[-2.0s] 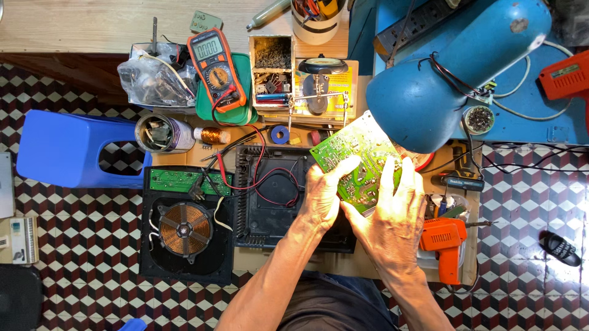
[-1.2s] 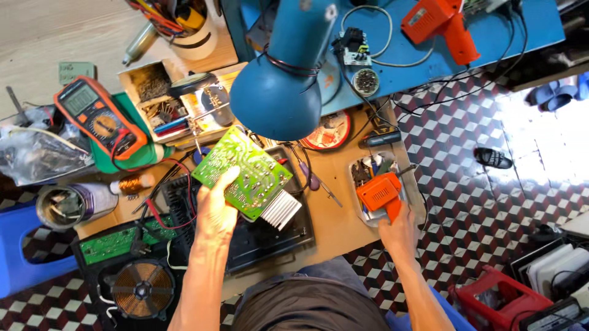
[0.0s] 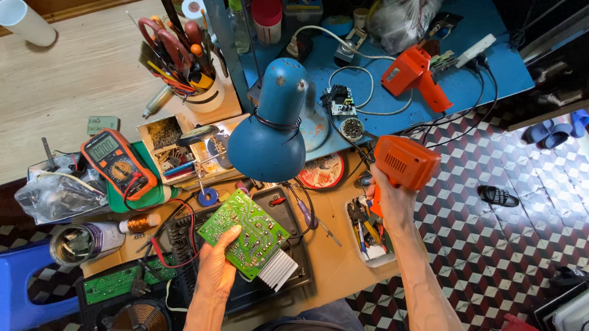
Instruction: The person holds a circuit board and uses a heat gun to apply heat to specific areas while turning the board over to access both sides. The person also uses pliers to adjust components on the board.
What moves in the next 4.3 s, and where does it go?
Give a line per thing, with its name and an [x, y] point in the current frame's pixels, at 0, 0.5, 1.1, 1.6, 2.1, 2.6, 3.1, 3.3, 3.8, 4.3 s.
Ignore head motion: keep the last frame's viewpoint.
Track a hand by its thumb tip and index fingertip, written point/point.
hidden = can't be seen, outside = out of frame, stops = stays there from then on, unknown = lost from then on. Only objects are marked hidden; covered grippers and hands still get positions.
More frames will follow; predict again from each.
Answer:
green circuit board with heatsink: [245, 236] [254, 235] [255, 235] [256, 234] [255, 234] [256, 232] [255, 228] [258, 230] [256, 229] [259, 223]
orange soldering gun: [405, 164] [395, 157] [397, 156] [397, 154] [398, 155] [404, 173] [377, 243] [368, 244] [357, 241] [352, 237]
left hand: [235, 230]/[234, 217] [243, 229]/[245, 216] [245, 228]/[246, 215] [246, 226]/[247, 214] [246, 226]/[247, 214] [246, 225]/[246, 213] [245, 225]/[246, 208] [248, 225]/[249, 210] [248, 226]/[249, 212] [249, 220]/[251, 207]
right hand: [373, 168]/[376, 169] [368, 162]/[371, 164] [368, 164]/[371, 163] [368, 161]/[371, 161] [369, 162]/[372, 161] [373, 181]/[378, 175] [350, 238]/[354, 232] [340, 243]/[343, 238] [328, 263]/[321, 250] [320, 244]/[323, 235]

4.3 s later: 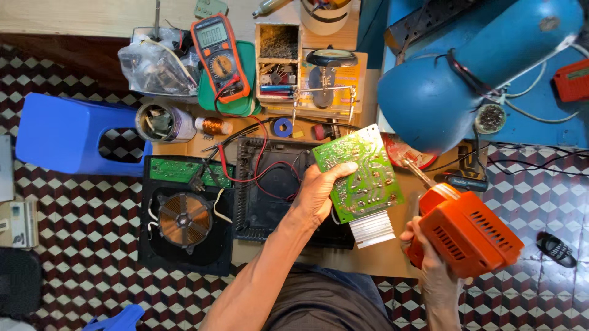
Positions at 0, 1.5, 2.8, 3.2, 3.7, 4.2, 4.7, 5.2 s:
orange soldering gun: [465, 233] [495, 241] [447, 232] stops
right hand: [416, 223]/[419, 215] [444, 229]/[454, 220] [403, 231]/[398, 231] [402, 234]/[400, 228] [400, 231]/[398, 229] [399, 230]/[399, 230] [404, 231]/[404, 225] [402, 231]/[405, 222]

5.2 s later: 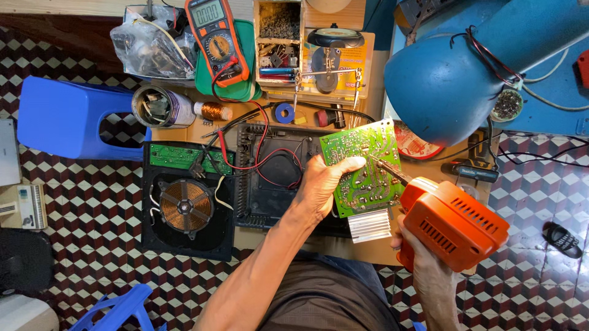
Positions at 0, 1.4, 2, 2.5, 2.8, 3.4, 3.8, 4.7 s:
orange soldering gun: [452, 225] [455, 225] [446, 222] [446, 222] [446, 222] [444, 221] [451, 227] [466, 239]
right hand: [404, 223]/[408, 214] [407, 224]/[411, 213] [401, 227]/[400, 223] [401, 226]/[400, 221] [401, 226]/[398, 228] [399, 226]/[396, 227] [403, 224]/[404, 215] [413, 232]/[415, 220]

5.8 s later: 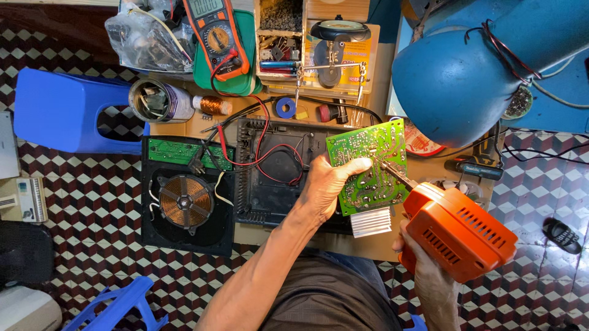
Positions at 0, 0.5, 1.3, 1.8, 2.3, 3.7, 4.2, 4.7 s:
orange soldering gun: [458, 232] [455, 229] [456, 230] [454, 228] [452, 227] [505, 247] [482, 240] [464, 235]
right hand: [407, 230]/[412, 219] [404, 227]/[410, 217] [405, 227]/[416, 210] [405, 227]/[416, 211] [404, 226]/[412, 212] [449, 230]/[457, 216] [426, 229]/[436, 210] [413, 228]/[417, 217]

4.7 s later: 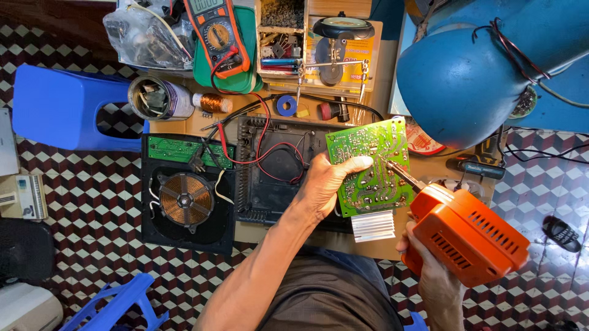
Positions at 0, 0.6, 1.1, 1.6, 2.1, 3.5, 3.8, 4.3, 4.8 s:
green circuit board with heatsink: [370, 168] [352, 169] [362, 176] [379, 174] [374, 167] [412, 174] [411, 176] [414, 176] [386, 171]
orange soldering gun: [467, 235] [493, 238] [466, 212] stops
left hand: [366, 162]/[369, 149] [351, 160]/[353, 143] [361, 166]/[363, 150] [379, 168]/[377, 145] [372, 165]/[368, 140] [363, 151]/[376, 136] [363, 158]/[372, 143] [376, 171]/[378, 155] [367, 157]/[383, 150]
right hand: [414, 227]/[419, 216] [483, 245]/[516, 246] [453, 226]/[487, 225] [352, 205]/[420, 157] [348, 201]/[392, 154] [443, 172]/[405, 151] [444, 178]/[409, 157] [448, 182]/[413, 162] [395, 182]/[395, 160]

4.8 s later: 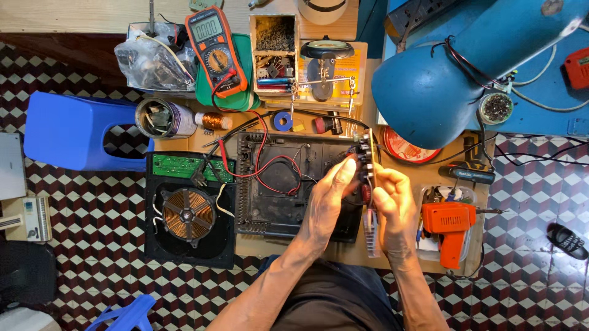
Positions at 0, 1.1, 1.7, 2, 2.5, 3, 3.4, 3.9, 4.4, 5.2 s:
green circuit board with heatsink: [369, 179] [364, 172] [373, 166] [371, 166] [371, 168] [370, 168] [369, 170] [368, 169] [367, 167] [383, 170]
left hand: [348, 166]/[365, 160] [355, 168]/[361, 162] [365, 159]/[372, 155] [367, 159]/[372, 154] [365, 160]/[372, 156] [364, 159]/[372, 155] [366, 163]/[369, 159] [366, 165]/[369, 163] [363, 162]/[369, 158] [357, 159]/[358, 140]
right hand: [379, 190]/[380, 169] [350, 194]/[385, 171] [383, 178]/[407, 149] [383, 179]/[408, 151] [381, 181]/[408, 152] [380, 180]/[406, 153] [390, 163]/[400, 140] [379, 158]/[385, 137] [376, 156]/[378, 139] [405, 153]/[396, 148]

